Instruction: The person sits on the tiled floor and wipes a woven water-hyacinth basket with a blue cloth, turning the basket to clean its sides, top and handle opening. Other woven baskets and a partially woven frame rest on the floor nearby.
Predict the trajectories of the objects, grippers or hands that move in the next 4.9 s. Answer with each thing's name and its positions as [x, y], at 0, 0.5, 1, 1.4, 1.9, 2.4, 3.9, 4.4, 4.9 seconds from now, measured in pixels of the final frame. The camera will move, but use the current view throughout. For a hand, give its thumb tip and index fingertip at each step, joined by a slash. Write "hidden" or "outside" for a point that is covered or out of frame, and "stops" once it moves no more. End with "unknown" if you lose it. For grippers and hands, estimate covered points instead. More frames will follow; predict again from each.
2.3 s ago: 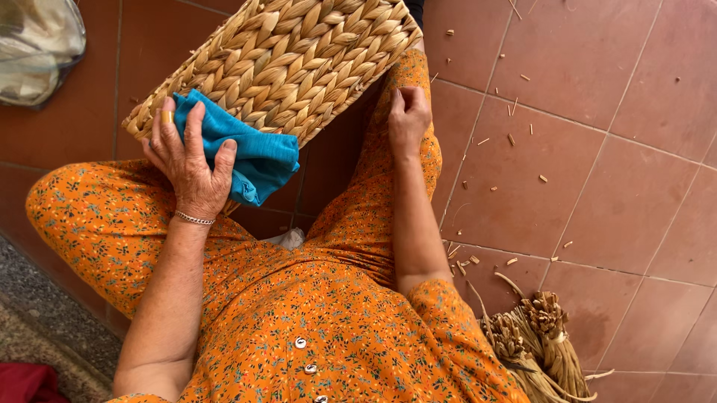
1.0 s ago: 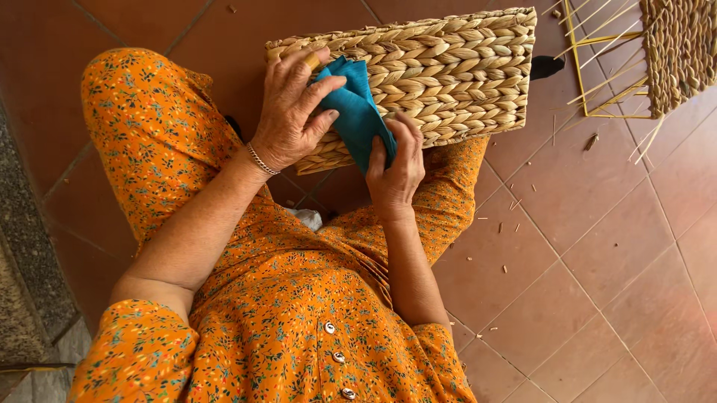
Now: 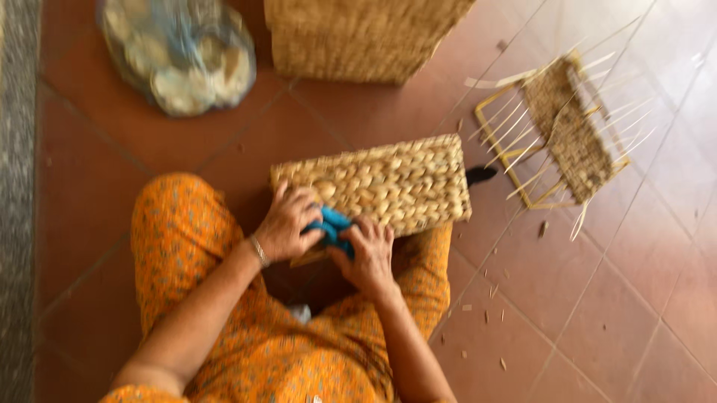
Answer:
blue cloth: [332, 227] [323, 229] [372, 162] [369, 161] [452, 153] [243, 203] [358, 187] [432, 176] [467, 180]
small woven basket with handle opening: [375, 193] [375, 188] [368, 193] [364, 194] [363, 192] [368, 189] [365, 200] [363, 192] [355, 193]
left hand: [322, 235]/[316, 221] [311, 232]/[315, 215] [286, 187]/[257, 160] [310, 212]/[273, 169] [319, 251]/[281, 175] [311, 264]/[278, 183] [301, 270]/[268, 202] [311, 270]/[278, 197] [302, 225]/[271, 188]
right hand: [332, 251]/[343, 236] [324, 250]/[340, 218] [373, 177]/[386, 172] [370, 181]/[386, 170] [443, 165]/[466, 167] [274, 230]/[274, 199] [365, 217]/[372, 201] [429, 198]/[452, 184] [461, 178]/[466, 177]

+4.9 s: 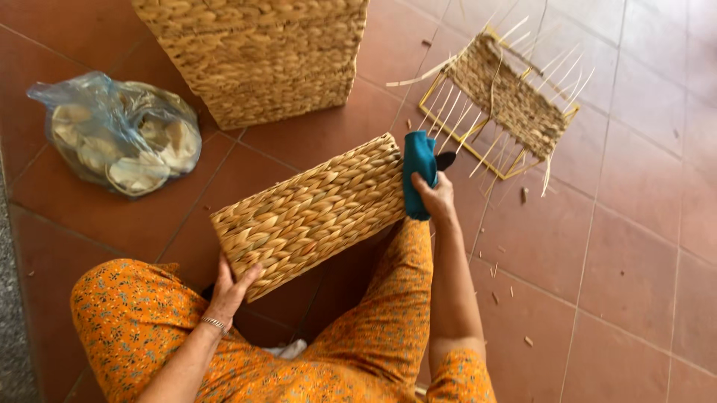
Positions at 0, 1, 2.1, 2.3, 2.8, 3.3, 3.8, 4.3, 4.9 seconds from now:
blue cloth: [418, 170] [263, 261] [354, 155] [395, 136] [320, 191] [263, 251] [403, 145] [260, 255] [397, 148]
small woven basket with handle opening: [311, 215] [334, 218] [314, 250] [319, 242] [322, 247] [331, 230] [324, 239] [337, 232] [324, 243]
left hand: [265, 261]/[232, 235] [243, 185]/[265, 174] [248, 200]/[270, 193] [244, 194]/[265, 188] [247, 198]/[265, 210] [247, 202]/[264, 198] [248, 207]/[266, 214] [246, 209]/[268, 207] [249, 208]/[269, 205]
right hand: [410, 170]/[417, 168] [276, 289]/[289, 255] [363, 182]/[389, 163] [390, 161]/[418, 154] [337, 216]/[355, 197] [306, 276]/[306, 252] [396, 166]/[423, 158] [288, 281]/[304, 250] [393, 178]/[423, 159]

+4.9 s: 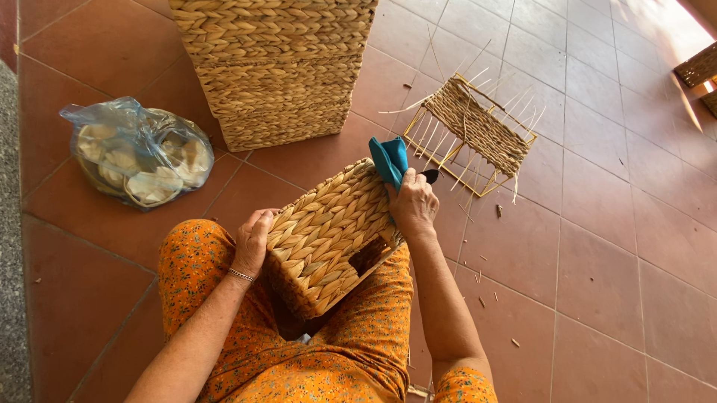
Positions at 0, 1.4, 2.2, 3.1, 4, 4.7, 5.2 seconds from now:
blue cloth: [389, 161] [358, 171] [393, 163] [295, 264] [303, 242] [285, 277] [374, 175]
small woven basket with handle opening: [332, 235] [328, 245] [335, 236] [345, 228] [348, 229] [344, 228] [329, 242]
right hand: [386, 186]/[411, 170] [366, 197]/[383, 175] [408, 182]/[412, 160] [331, 273]/[320, 252] [341, 252]/[329, 233] [324, 297]/[307, 267] [389, 195]/[392, 172]

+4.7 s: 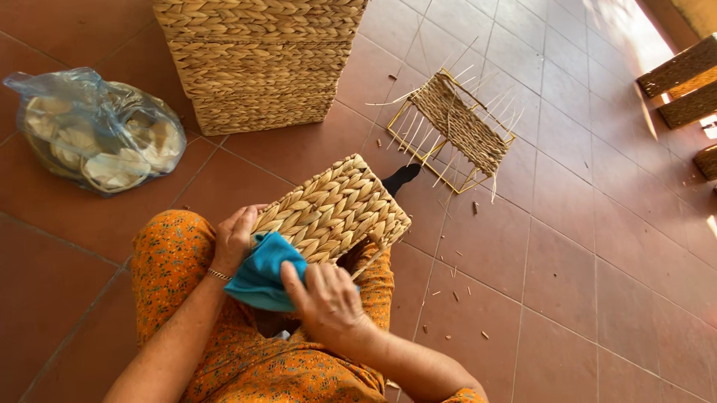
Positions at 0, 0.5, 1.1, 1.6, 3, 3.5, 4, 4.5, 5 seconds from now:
blue cloth: [266, 274] [359, 170] [368, 168] [274, 265] [272, 269] [403, 164] [366, 202] [337, 213] [322, 205]
small woven basket with handle opening: [327, 224] [311, 238] [317, 235] [325, 222] [326, 222] [325, 235] [293, 259] [251, 278] [304, 221]
left hand: [253, 200]/[270, 199] [254, 201]/[269, 200] [257, 198]/[271, 196] [253, 200]/[271, 198] [255, 201]/[271, 200] [256, 203]/[270, 202] [204, 229]/[211, 220] [193, 302]/[193, 297] [215, 233]/[216, 240]
right hand: [305, 295]/[289, 265] [373, 191]/[377, 168] [387, 188]/[391, 168] [309, 285]/[298, 256] [310, 284]/[301, 257] [402, 182]/[419, 168] [363, 219]/[363, 207] [338, 233]/[345, 208] [328, 234]/[342, 199]

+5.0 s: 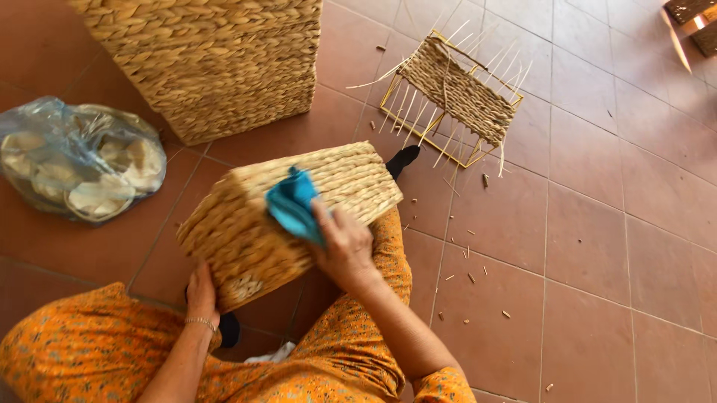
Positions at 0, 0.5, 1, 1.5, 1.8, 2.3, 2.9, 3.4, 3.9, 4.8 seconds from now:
blue cloth: [295, 206] [347, 180] [363, 168] [260, 264] [365, 159] [243, 277] [235, 249] [384, 170] [228, 295] [376, 188]
small woven basket with handle opening: [286, 222] [259, 234] [270, 228] [286, 221] [279, 220] [294, 214] [295, 219] [291, 223] [294, 217] [293, 227]
left hand: [197, 246]/[204, 251] [182, 264]/[203, 257] [191, 266]/[195, 250] [215, 240]/[184, 235] [220, 236]/[178, 229] [206, 253]/[186, 247] [200, 256]/[186, 247] [203, 258]/[190, 246] [201, 260]/[190, 248] [271, 240]/[270, 236]
right hand: [307, 235]/[315, 197] [351, 199]/[362, 178] [362, 184]/[377, 165] [296, 266]/[275, 249] [365, 173]/[379, 151] [279, 283]/[264, 261] [269, 267]/[259, 240] [377, 184]/[396, 166] [266, 310]/[249, 280] [371, 204]/[389, 186]

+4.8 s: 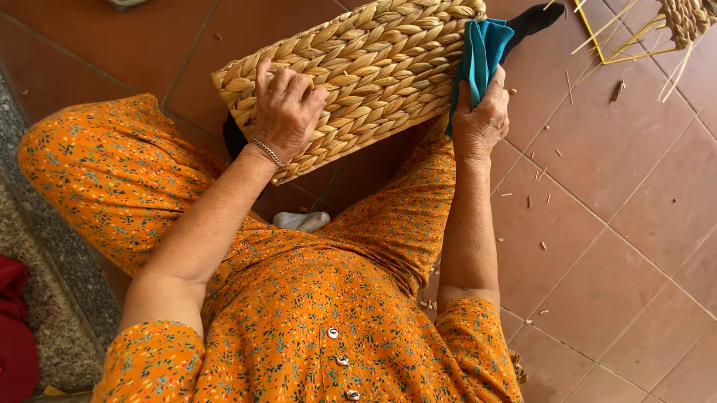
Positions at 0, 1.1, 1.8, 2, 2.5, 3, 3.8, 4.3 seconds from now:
blue cloth: [482, 58] [500, 12] outside [516, 1] [286, 140] [407, 91] [490, 41] [303, 113]
small woven basket with handle opening: [353, 84] [350, 80] [345, 92] [349, 88] [361, 85] [364, 99] [351, 85] [363, 89]
left hand: [322, 93]/[322, 89] [262, 81]/[210, 43] [247, 82]/[211, 45] [248, 83]/[214, 45] [251, 79]/[208, 38] [254, 60]/[222, 49] [260, 73]/[234, 48] [253, 72]/[228, 51]
right hand: [464, 81]/[502, 61] [486, 34]/[524, 10] [470, 15]/outside [498, 32]/[537, 12] [317, 170]/[308, 135] [406, 122]/[433, 95] [478, 70]/[510, 54] [337, 139]/[332, 113]

